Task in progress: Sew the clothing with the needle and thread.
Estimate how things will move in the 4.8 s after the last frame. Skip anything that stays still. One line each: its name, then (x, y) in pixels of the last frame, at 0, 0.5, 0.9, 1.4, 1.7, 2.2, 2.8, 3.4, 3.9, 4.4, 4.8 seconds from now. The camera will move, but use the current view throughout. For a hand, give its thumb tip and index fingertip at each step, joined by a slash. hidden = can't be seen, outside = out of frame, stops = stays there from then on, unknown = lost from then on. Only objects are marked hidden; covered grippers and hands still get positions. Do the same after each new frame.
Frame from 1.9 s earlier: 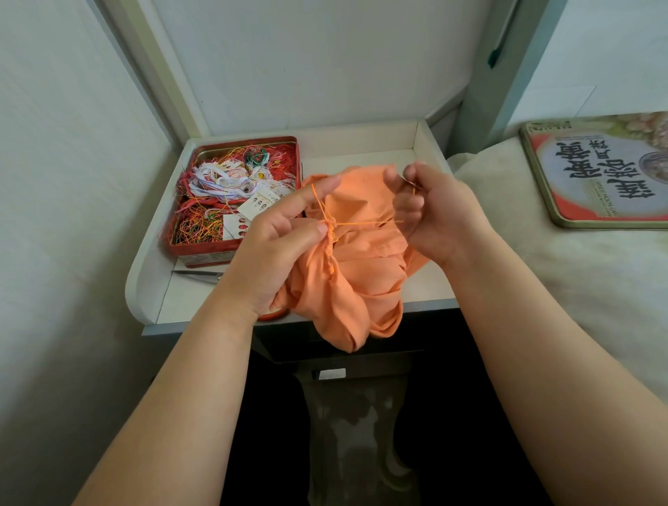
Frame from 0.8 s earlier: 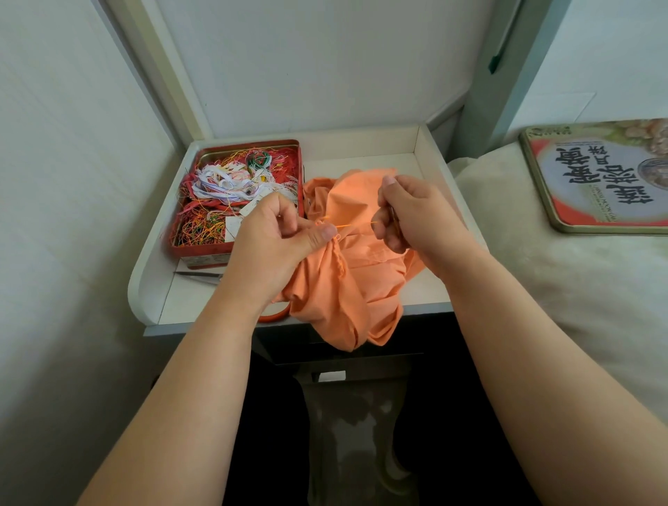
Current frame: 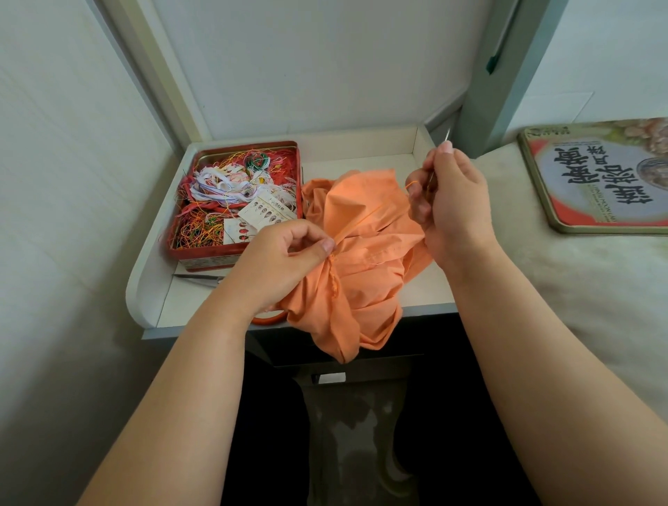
sewing needle with orange thread: (446, 140) (452, 140) (342, 207) (325, 244) (325, 250) (331, 254) (326, 237) (339, 226) (371, 211) (396, 204) (410, 191)
left hand: (331, 242)/(338, 245) (325, 243)/(332, 246) (310, 231)/(316, 240) (307, 239)/(308, 251) (308, 234)/(310, 246) (320, 237)/(320, 247) (315, 230)/(321, 231) (330, 236)/(339, 237) (337, 243)/(346, 244) (342, 254)/(345, 259) (350, 251)/(347, 244)
right hand: (442, 146)/(426, 168) (450, 148)/(432, 167) (344, 207)/(339, 237) (327, 238)/(329, 263) (328, 251)/(337, 273) (337, 258)/(366, 272) (321, 242)/(328, 279) (338, 204)/(339, 240) (370, 192)/(363, 213) (393, 191)/(393, 195) (421, 169)/(402, 186)

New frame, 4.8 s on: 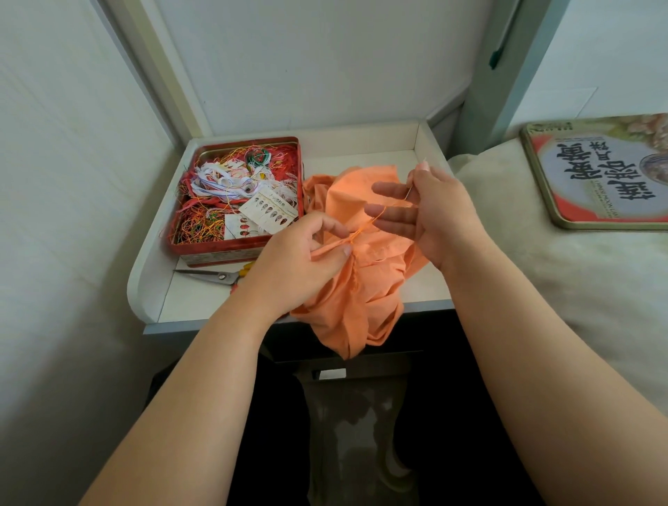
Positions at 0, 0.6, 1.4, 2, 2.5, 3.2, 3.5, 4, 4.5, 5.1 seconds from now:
sewing needle with orange thread: (411, 186) (438, 177) (452, 182) (469, 182) (457, 187) (327, 237) (331, 242) (334, 243) (337, 241) (330, 234)
left hand: (351, 246)/(348, 239) (327, 223)/(345, 247) (328, 236)/(340, 252) (336, 240)/(341, 255) (336, 231)/(339, 247) (325, 237)/(330, 241) (316, 227)/(317, 247) (312, 216)/(300, 248) (331, 225)/(321, 247) (323, 227)/(328, 229)
right hand: (423, 164)/(404, 181) (447, 161)/(433, 165) (463, 172)/(441, 171) (486, 176)/(461, 173) (464, 176)/(455, 176) (333, 240)/(329, 250) (339, 245)/(336, 255) (343, 245)/(340, 254) (343, 239)/(352, 260) (324, 242)/(340, 259)

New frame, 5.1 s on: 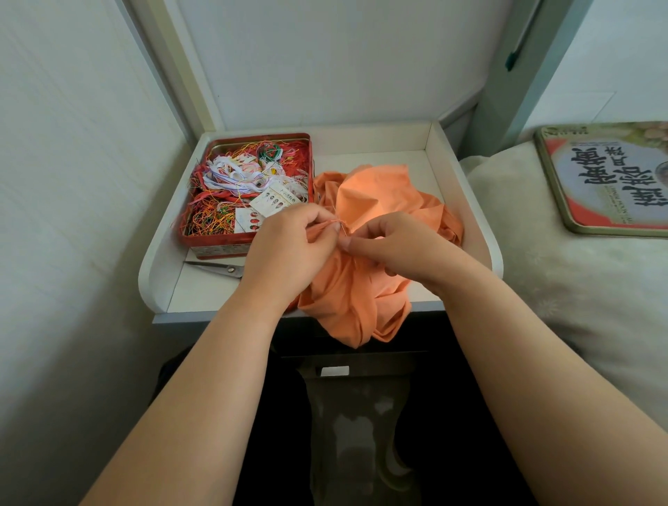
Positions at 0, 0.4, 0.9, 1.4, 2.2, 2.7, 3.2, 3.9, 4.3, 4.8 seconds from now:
sewing needle with orange thread: (341, 231) (349, 222) (371, 201) (380, 211) (386, 203) (395, 202) (412, 186) (462, 143) (387, 189) (402, 185)
left hand: (334, 223)/(340, 225) (340, 224)/(352, 225) (354, 244)/(361, 244) (356, 244)/(360, 235) (355, 234)/(341, 261) (343, 211)/(353, 229) (332, 199)/(352, 199) (338, 241)/(334, 238) (332, 242)/(328, 239) (338, 245)/(345, 236)
right hand: (336, 238)/(351, 255) (343, 217)/(348, 249) (375, 186)/(363, 210) (379, 185)/(371, 216) (388, 171)/(378, 198) (401, 168)/(386, 197) (420, 162)/(400, 182) (451, 149)/(436, 169) (387, 181)/(385, 213) (402, 174)/(395, 200)

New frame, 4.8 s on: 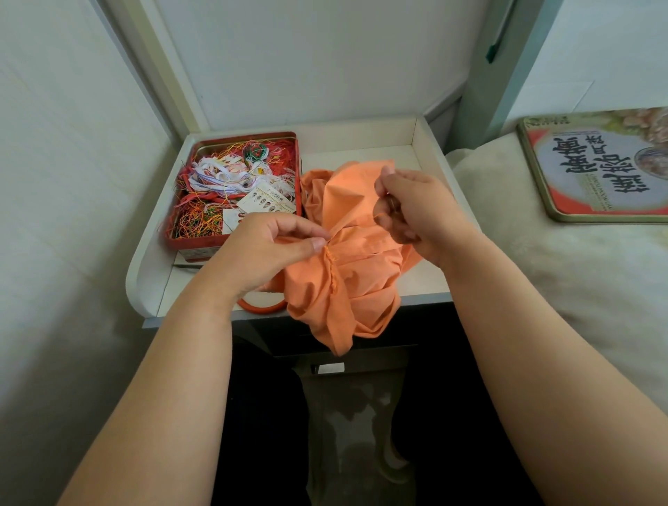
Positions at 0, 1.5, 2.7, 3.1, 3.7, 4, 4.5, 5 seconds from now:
sewing needle with orange thread: (385, 180) (327, 225) (323, 228) (318, 222) (318, 221) (322, 220) (323, 220) (310, 227)
left hand: (324, 243)/(330, 233) (303, 230)/(309, 219) (309, 225)/(310, 218) (313, 221)/(311, 223) (305, 210)/(313, 216) (302, 209)/(313, 219) (305, 213)/(319, 216) (291, 208)/(301, 224)
right hand: (385, 169)/(379, 195) (328, 218)/(330, 229) (331, 228)/(338, 243) (321, 217)/(330, 238) (318, 218)/(330, 249) (325, 217)/(330, 251) (328, 221)/(335, 248) (317, 231)/(325, 251)

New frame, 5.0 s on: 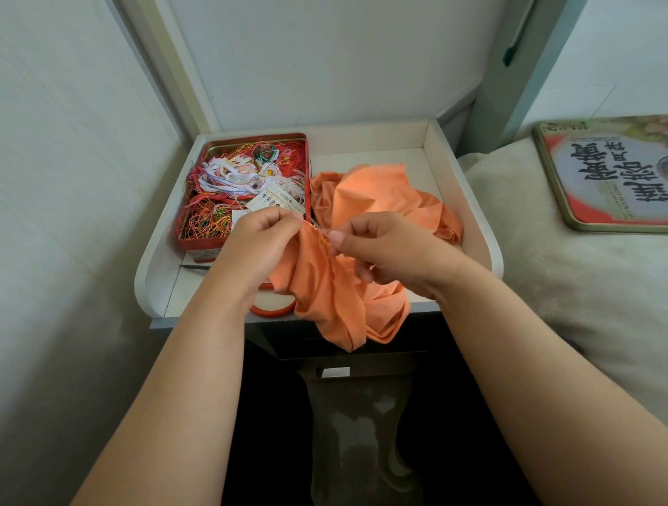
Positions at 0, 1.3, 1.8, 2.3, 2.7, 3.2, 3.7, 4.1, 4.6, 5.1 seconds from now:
orange garment: (359, 252) (352, 252) (350, 252) (348, 255) (351, 251) (353, 250) (348, 252) stops
sewing needle with orange thread: (322, 232) (325, 233) (322, 228) (320, 228) (333, 202) (352, 190) (333, 222) (330, 221) (317, 233) (316, 240)
left hand: (302, 212)/(312, 228) (328, 243)/(303, 223) (323, 251)/(316, 253) (329, 255)/(306, 265) (331, 260)/(319, 256) (329, 244)/(297, 270) (314, 227)/(295, 237) (321, 238)/(289, 235) (339, 261)/(340, 209) (320, 242)/(338, 231)
right hand: (329, 236)/(336, 257) (334, 240)/(337, 251) (337, 238)/(339, 244) (330, 238)/(327, 252) (353, 213)/(352, 219) (368, 204)/(367, 211) (354, 229)/(356, 235) (352, 225)/(352, 230) (339, 243)/(339, 249) (333, 248)/(337, 255)

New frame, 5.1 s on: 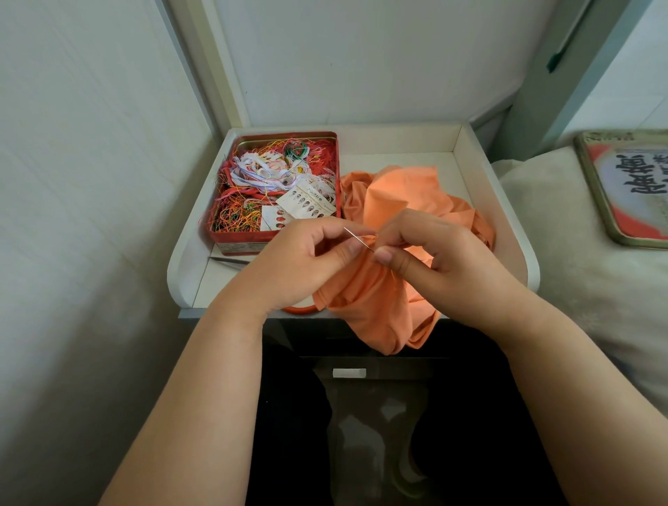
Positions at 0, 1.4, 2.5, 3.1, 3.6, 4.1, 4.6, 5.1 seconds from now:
orange garment: (387, 257) (388, 258) (389, 259) (388, 257) (388, 256) (398, 260) stops
sewing needle with orange thread: (359, 239) (364, 252) (372, 256) (373, 244) (372, 236) (392, 227) (424, 217) (434, 220)
left hand: (361, 242)/(381, 232) (361, 248)/(354, 243) (356, 238)/(361, 243) (362, 236)/(362, 235) (363, 226)/(367, 226) (375, 234)/(381, 230) (385, 247)/(392, 247) (386, 252)/(392, 249)
right hand: (378, 248)/(379, 255) (375, 262)/(379, 269) (384, 268)/(389, 279) (381, 249)/(388, 265) (364, 249)/(367, 268) (396, 198)/(395, 242) (423, 200)/(415, 225) (431, 198)/(434, 217)

